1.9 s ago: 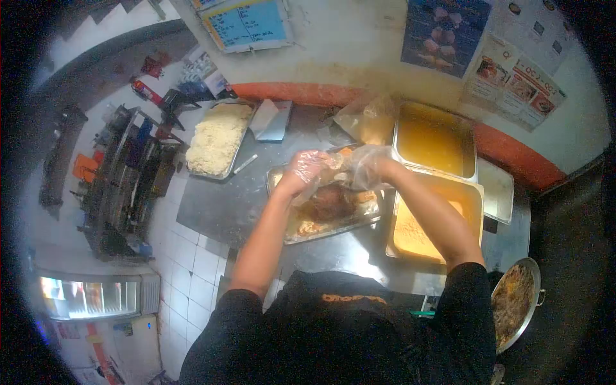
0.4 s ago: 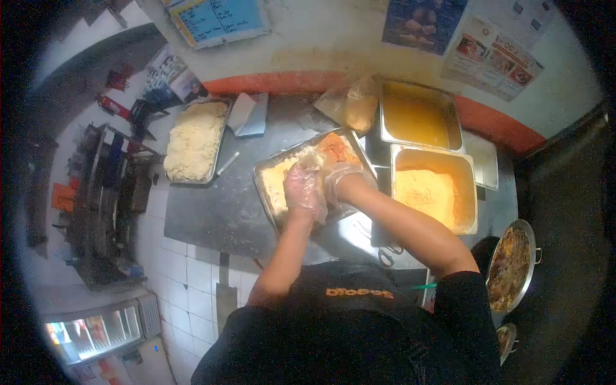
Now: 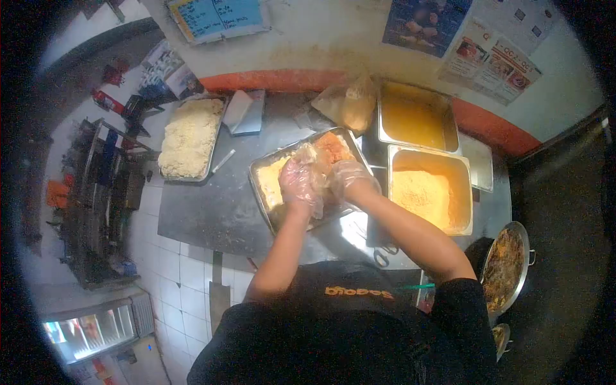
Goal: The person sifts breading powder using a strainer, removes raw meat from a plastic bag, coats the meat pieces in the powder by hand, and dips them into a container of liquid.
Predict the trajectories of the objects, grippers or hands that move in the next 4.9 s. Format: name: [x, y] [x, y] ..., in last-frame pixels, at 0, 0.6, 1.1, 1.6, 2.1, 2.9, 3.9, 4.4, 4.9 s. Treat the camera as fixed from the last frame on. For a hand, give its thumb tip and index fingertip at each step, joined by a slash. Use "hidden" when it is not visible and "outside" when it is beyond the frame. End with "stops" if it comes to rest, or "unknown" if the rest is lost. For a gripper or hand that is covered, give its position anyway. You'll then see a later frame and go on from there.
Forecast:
raw meat piece: hidden [416, 182] [425, 194] stops
clump of raw meat pieces: hidden [335, 185] [335, 185] [335, 185] hidden hidden [327, 180] [322, 181] [315, 182]
left hand: [307, 160]/[307, 155] [305, 162]/[304, 152] [300, 155]/[307, 151] [309, 158]/[315, 155] [259, 169]/[268, 163] [318, 182]/[317, 174] [307, 172]/[304, 168] [329, 186]/[324, 168] [315, 190]/[314, 179]
right hand: [337, 182]/[338, 179] [432, 167]/[428, 181] [467, 182]/[461, 181] [366, 195]/[361, 191] [331, 185]/[326, 178] [333, 185]/[332, 177] [328, 203]/[334, 179] [325, 203]/[321, 178] [317, 201]/[320, 179]

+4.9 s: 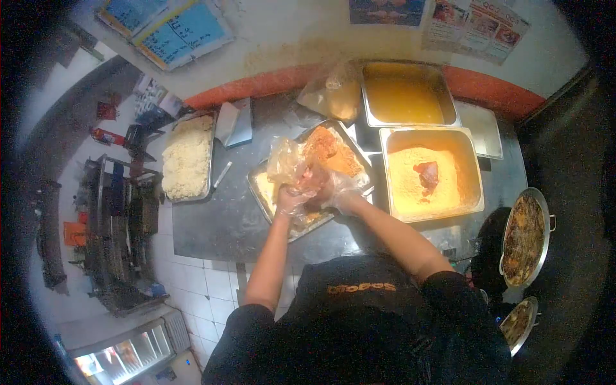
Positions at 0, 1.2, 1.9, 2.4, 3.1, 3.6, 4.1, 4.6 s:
clear plastic meat bag: [298, 171] [423, 174] [452, 166] [460, 160] [435, 168] [397, 148] [218, 264] [151, 279]
clump of raw meat pieces: [313, 180] [404, 169] [416, 158] [430, 171] stops
left hand: [311, 189]/[309, 178] [429, 187]/[419, 175] [459, 137]/[459, 137] [465, 141]/[471, 140] [409, 149]/[413, 138] [341, 210]/[335, 188] [222, 278]/[211, 272] [155, 289]/[153, 288]
right hand: [316, 200]/[316, 177] [379, 195]/[378, 190] [419, 176]/[419, 171] [429, 189]/[425, 174] [434, 188]/[429, 184] [405, 175]/[404, 166] [261, 265]/[267, 245] [219, 275]/[227, 270]

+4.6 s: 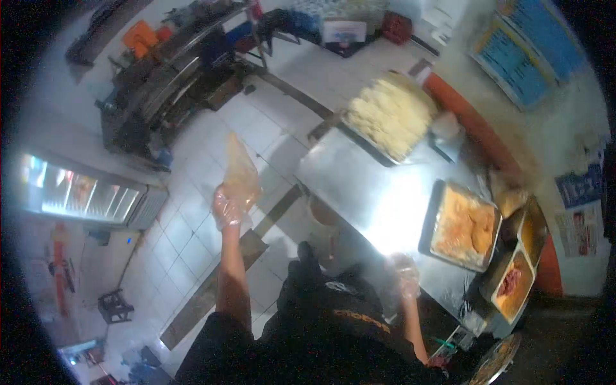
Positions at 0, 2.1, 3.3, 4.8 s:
left hand: [236, 189]/[231, 184] [322, 130]/[331, 114] [486, 350]/[493, 345] [517, 284]/[520, 275]
right hand: [392, 258]/[393, 256] [325, 250]/[329, 248] [520, 352]/[525, 329] [527, 279]/[521, 278]

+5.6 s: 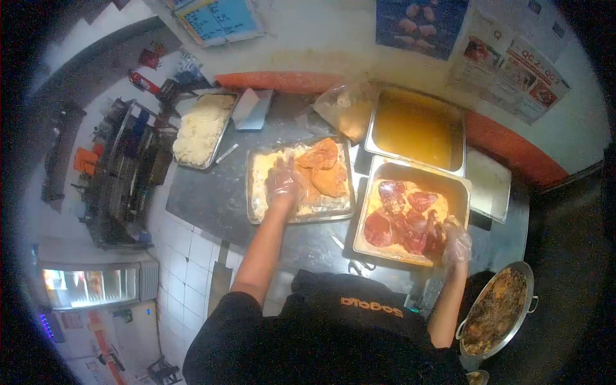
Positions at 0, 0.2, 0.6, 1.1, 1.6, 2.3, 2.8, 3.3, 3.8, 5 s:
clump of raw meat pieces: [404, 221] [404, 221] [404, 221] [400, 222] [404, 226] [416, 208] [409, 206] [405, 206] [409, 209] [408, 214]
small crumpled plastic scrap: [283, 179] [280, 174] [291, 113] [314, 123] stops
left hand: [292, 173]/[290, 165] [287, 173]/[286, 172] [290, 119]/[293, 109] [393, 203]/[394, 198] [389, 219]/[386, 220] [399, 214]/[404, 214] [400, 212]/[408, 216] [387, 208]/[389, 207] [390, 214]/[392, 220] [397, 212]/[399, 213]
right hand: [449, 224]/[448, 219] [447, 230]/[450, 222] [446, 233]/[448, 226] [411, 193]/[414, 200] [430, 229]/[433, 228] [446, 210]/[444, 216] [427, 213]/[425, 219] [428, 189]/[429, 193] [441, 203]/[440, 205] [420, 232]/[419, 228]

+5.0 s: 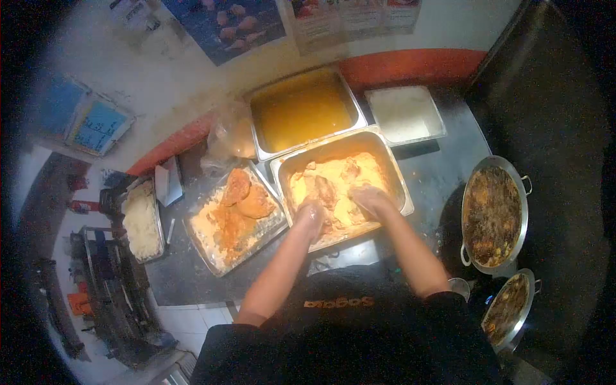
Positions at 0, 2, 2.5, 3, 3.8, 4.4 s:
clump of raw meat pieces: [335, 191] [334, 193] [335, 189] [328, 192] [322, 185] [331, 188]
left hand: [319, 198]/[324, 196] [315, 196]/[320, 194] [316, 201]/[320, 201] [318, 206]/[319, 209] [315, 188]/[323, 189] [326, 200]/[328, 201]
right hand: [356, 199]/[354, 196] [349, 175]/[350, 169] [352, 185]/[356, 177] [334, 184]/[336, 183] [330, 168]/[336, 166] [347, 189]/[351, 190]

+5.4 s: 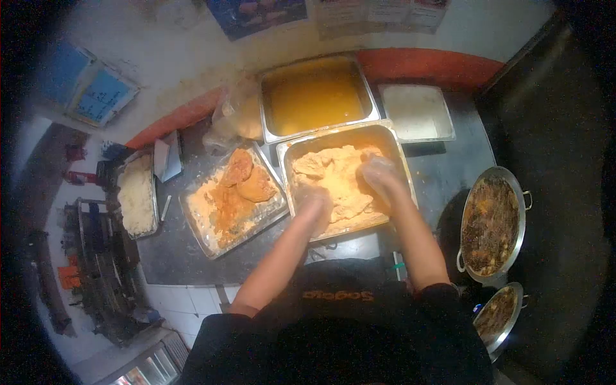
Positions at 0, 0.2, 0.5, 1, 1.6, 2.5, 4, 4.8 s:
left hand: [321, 185]/[325, 184] [317, 175]/[321, 175] [316, 183]/[317, 181] [321, 194]/[325, 193] [336, 209]/[333, 208] [323, 194]/[318, 191] [217, 230]/[203, 224] [327, 173]/[319, 166]
right hand: [365, 168]/[364, 171] [337, 172]/[341, 155] [349, 178]/[347, 160] [352, 194]/[353, 182] [335, 186]/[345, 169] [375, 171]/[378, 162] [243, 211]/[242, 204] [341, 179]/[345, 162]

